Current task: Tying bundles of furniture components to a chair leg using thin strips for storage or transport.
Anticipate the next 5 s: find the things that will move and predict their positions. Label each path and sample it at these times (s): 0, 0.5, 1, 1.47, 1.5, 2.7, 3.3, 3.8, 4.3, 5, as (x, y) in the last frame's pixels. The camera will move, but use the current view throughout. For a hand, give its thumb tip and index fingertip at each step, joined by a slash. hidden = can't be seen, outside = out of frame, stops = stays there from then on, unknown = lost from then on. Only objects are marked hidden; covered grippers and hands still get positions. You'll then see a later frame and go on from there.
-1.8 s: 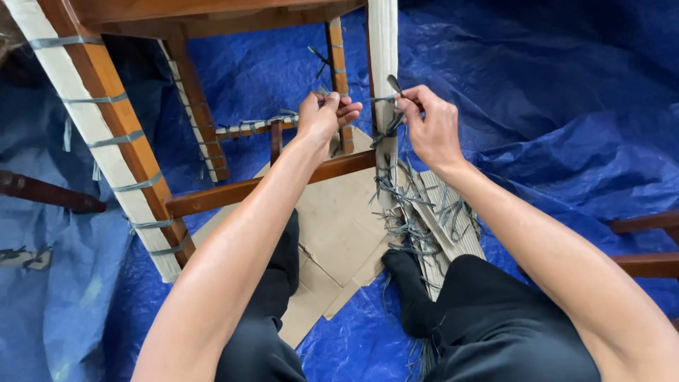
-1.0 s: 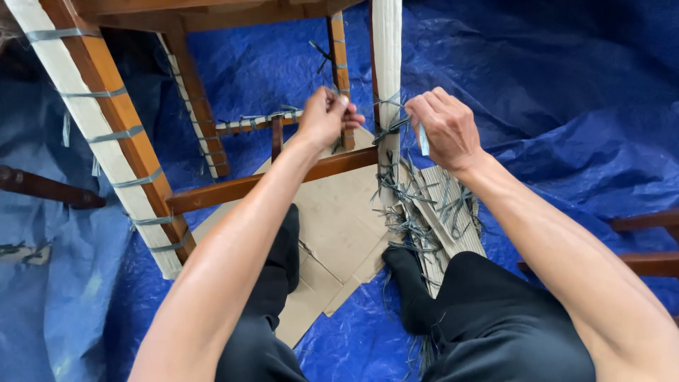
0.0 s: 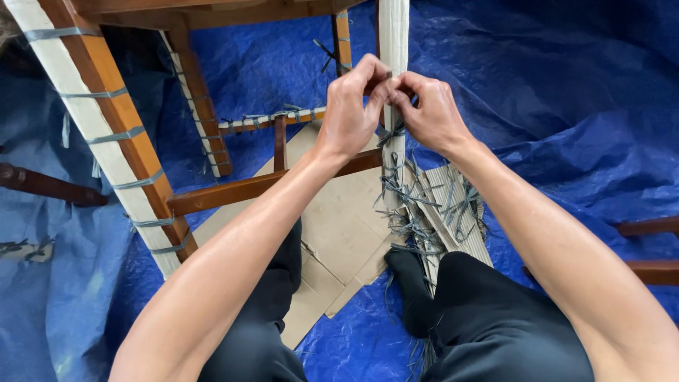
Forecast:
gray plastic tying strip: hidden hidden hidden hidden hidden hidden (447, 220) (461, 172) (414, 49) (412, 65)
left hand: (396, 79)/(384, 79) (380, 97)/(383, 88) (387, 85)/(379, 92) (390, 82)/(389, 92) (390, 82)/(390, 92) (337, 105)/(331, 100) (310, 132)/(306, 126) (315, 113)/(311, 107) (375, 64)/(376, 35) (365, 75)/(355, 77)
right hand: (389, 92)/(392, 87) (387, 98)/(391, 98) (396, 90)/(397, 89) (396, 91)/(400, 93) (396, 91)/(400, 93) (459, 133)/(465, 129) (439, 221)/(443, 226) (463, 171)/(462, 174) (415, 53)/(414, 56) (421, 70)/(412, 62)

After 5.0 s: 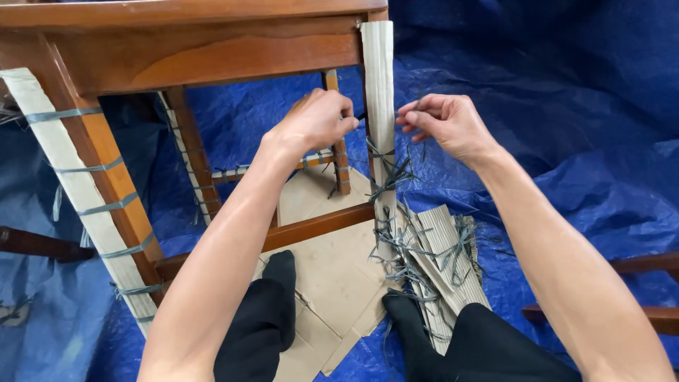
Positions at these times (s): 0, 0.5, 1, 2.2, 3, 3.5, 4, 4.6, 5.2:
gray plastic tying strip: (399, 115) (383, 118) (383, 116) (385, 122) (374, 113) (381, 115) (376, 109) (379, 111) (367, 109)
left hand: (356, 123)/(347, 125) (374, 128)/(370, 125) (395, 104)/(384, 105) (381, 107)/(382, 125) (366, 109)/(362, 115) (360, 106)/(358, 106) (375, 113)/(371, 112) (366, 115)/(362, 113) (368, 121)/(359, 119)
right hand: (408, 119)/(399, 112) (385, 115)/(383, 110) (382, 121)/(379, 120) (386, 121)/(386, 118) (386, 124)/(392, 122) (404, 118)/(410, 123) (380, 108)/(385, 102) (384, 110)/(387, 110) (374, 105)/(375, 102)

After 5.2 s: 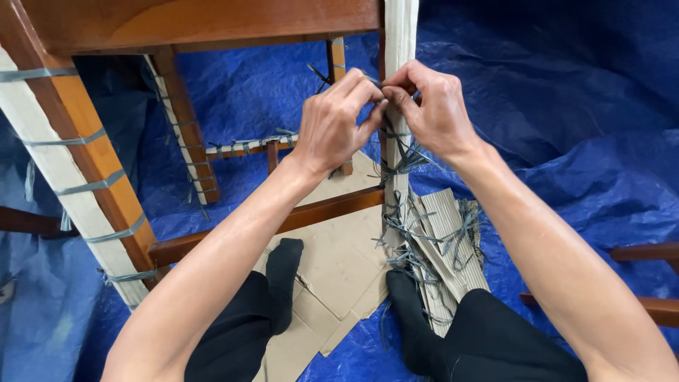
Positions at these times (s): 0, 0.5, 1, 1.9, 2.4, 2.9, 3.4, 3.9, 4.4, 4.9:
gray plastic tying strip: (383, 89) (379, 99) (387, 97) (390, 97) (388, 99) (388, 95) (393, 106) stops
gray plastic tying strip: hidden hidden hidden hidden hidden hidden hidden (450, 237) (447, 219) (431, 103)
left hand: (384, 103)/(375, 100) (368, 86)/(373, 80) (384, 100)/(380, 89) (389, 84)/(387, 94) (386, 85)/(386, 98) (373, 77)/(373, 93) (343, 85)/(349, 95) (346, 83)/(351, 93) (349, 87)/(354, 95) (348, 85)/(353, 67)
right hand: (391, 86)/(392, 81) (384, 96)/(389, 93) (391, 99)/(393, 90) (401, 96)/(402, 90) (398, 97)/(398, 93) (405, 94)/(411, 92) (448, 193)/(447, 193) (455, 235)/(454, 232) (448, 223)/(446, 215) (440, 101)/(436, 104)

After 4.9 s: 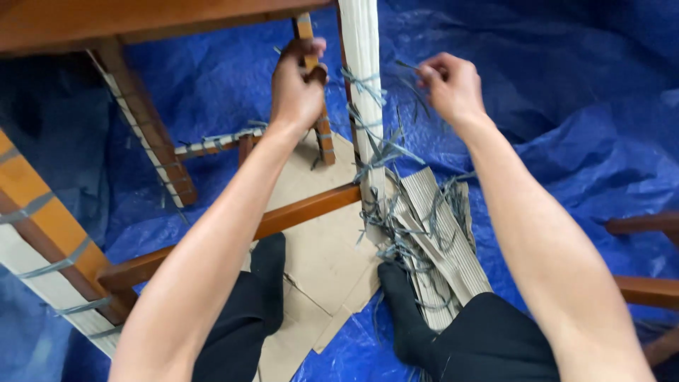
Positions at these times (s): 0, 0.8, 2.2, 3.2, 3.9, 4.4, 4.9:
gray plastic tying strip: (414, 76) (391, 30) (383, 23) (370, 40) (368, 44) (355, 37) (360, 42)
left hand: (321, 66)/(324, 46) (324, 55)/(318, 57) outside (337, 61)/(338, 50) (337, 78)/(352, 63) (324, 38)/(316, 54) (320, 45)/(310, 58)
right hand: (423, 73)/(419, 77) (414, 32)/(395, 8) (362, 41)/(356, 43) (369, 49)/(360, 58) (353, 62)/(349, 70) (374, 26)/(373, 13) (401, 7)/(393, 14)

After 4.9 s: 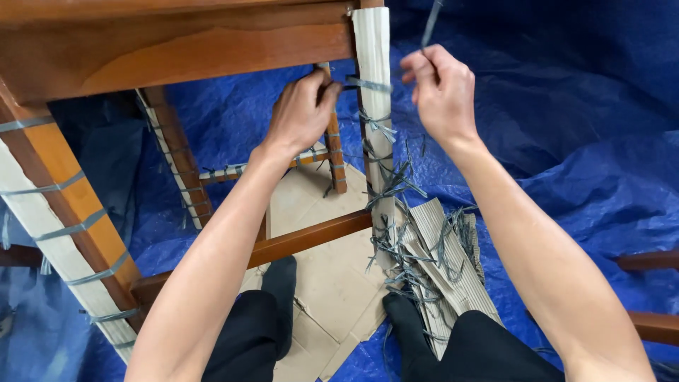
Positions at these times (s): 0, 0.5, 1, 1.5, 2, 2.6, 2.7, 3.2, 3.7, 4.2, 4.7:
gray plastic tying strip: (373, 85) (385, 90) (376, 89) (377, 83) (370, 100) (360, 93) (371, 90) (367, 90) (370, 77) (372, 84) (377, 82)
left hand: (339, 87)/(330, 97) (347, 98)/(333, 107) (360, 85)/(340, 78) (404, 83)/(380, 68) (359, 85)/(368, 76) (353, 77)/(361, 94) (342, 79)/(350, 96) (360, 106)/(351, 107) (368, 68)/(365, 63) (371, 90)/(370, 66) (371, 78)/(375, 64)
right hand: (410, 59)/(403, 64) (430, 73)/(418, 79) (393, 68)/(389, 66) (377, 94)/(377, 91) (380, 95)/(370, 84) (380, 95)/(383, 91) (389, 91)/(394, 91) (375, 61)/(382, 69) (372, 89)/(375, 80) (380, 89)/(380, 80) (384, 73)/(395, 71)

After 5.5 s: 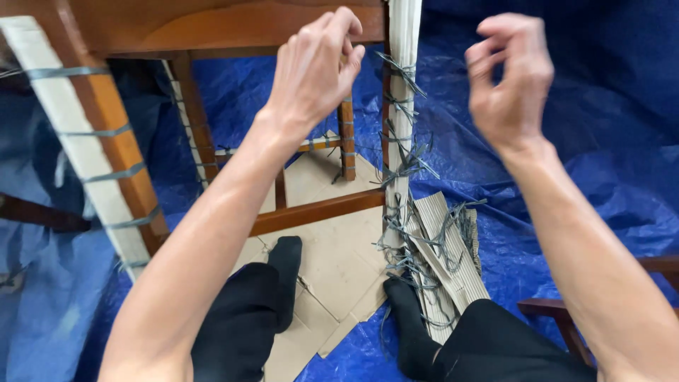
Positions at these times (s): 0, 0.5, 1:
left hand: (360, 48)/(352, 34) (299, 191)/(298, 178) (278, 254)/(277, 238)

